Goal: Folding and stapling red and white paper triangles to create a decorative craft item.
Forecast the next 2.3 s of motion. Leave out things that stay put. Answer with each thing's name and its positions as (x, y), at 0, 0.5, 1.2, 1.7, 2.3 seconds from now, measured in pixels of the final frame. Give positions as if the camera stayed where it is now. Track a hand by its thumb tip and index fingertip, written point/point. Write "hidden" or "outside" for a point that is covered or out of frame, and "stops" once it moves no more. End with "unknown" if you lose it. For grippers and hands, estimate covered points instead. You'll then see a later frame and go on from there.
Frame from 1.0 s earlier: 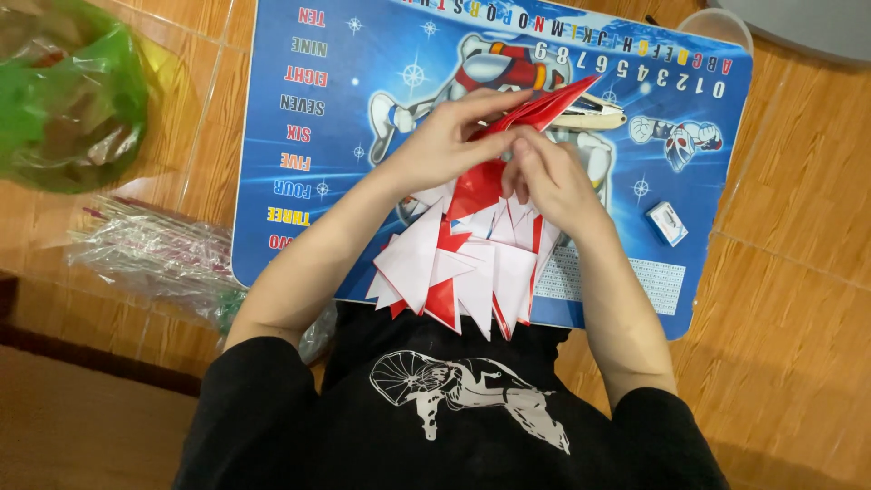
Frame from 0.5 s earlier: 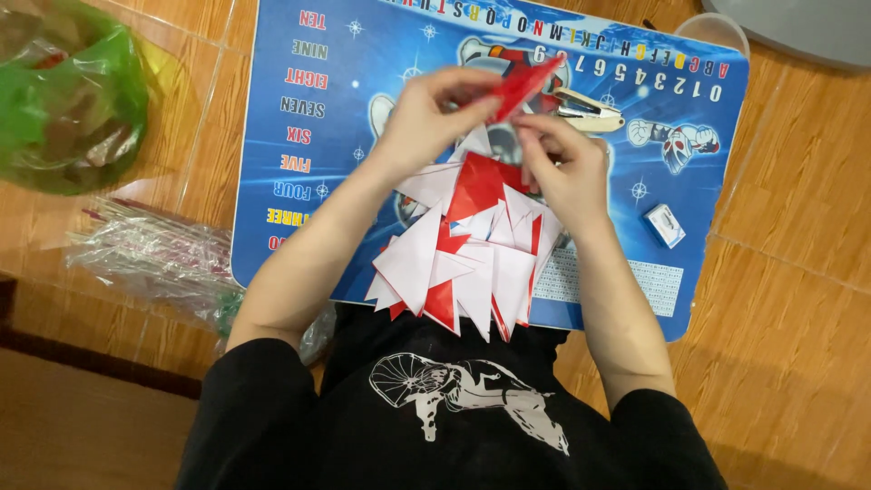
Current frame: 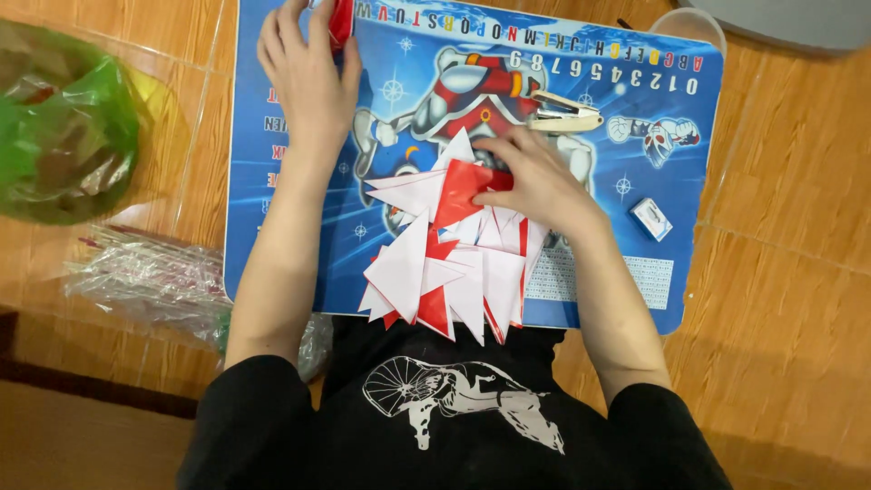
red paper triangle: (464, 191) (497, 181) (482, 134) (553, 144) (509, 217)
white paper triangle: (412, 192) (412, 192) (412, 192) (458, 211) (447, 156)
left hand: (348, 42)/(332, 3) (486, 169)/(488, 153) (467, 123)/(452, 148) (459, 195)/(473, 167) (449, 111)/(453, 120)
right hand: (476, 204)/(478, 143) (499, 162)/(502, 158) (505, 146)/(503, 146) (574, 125)/(559, 110) (513, 174)/(502, 175)

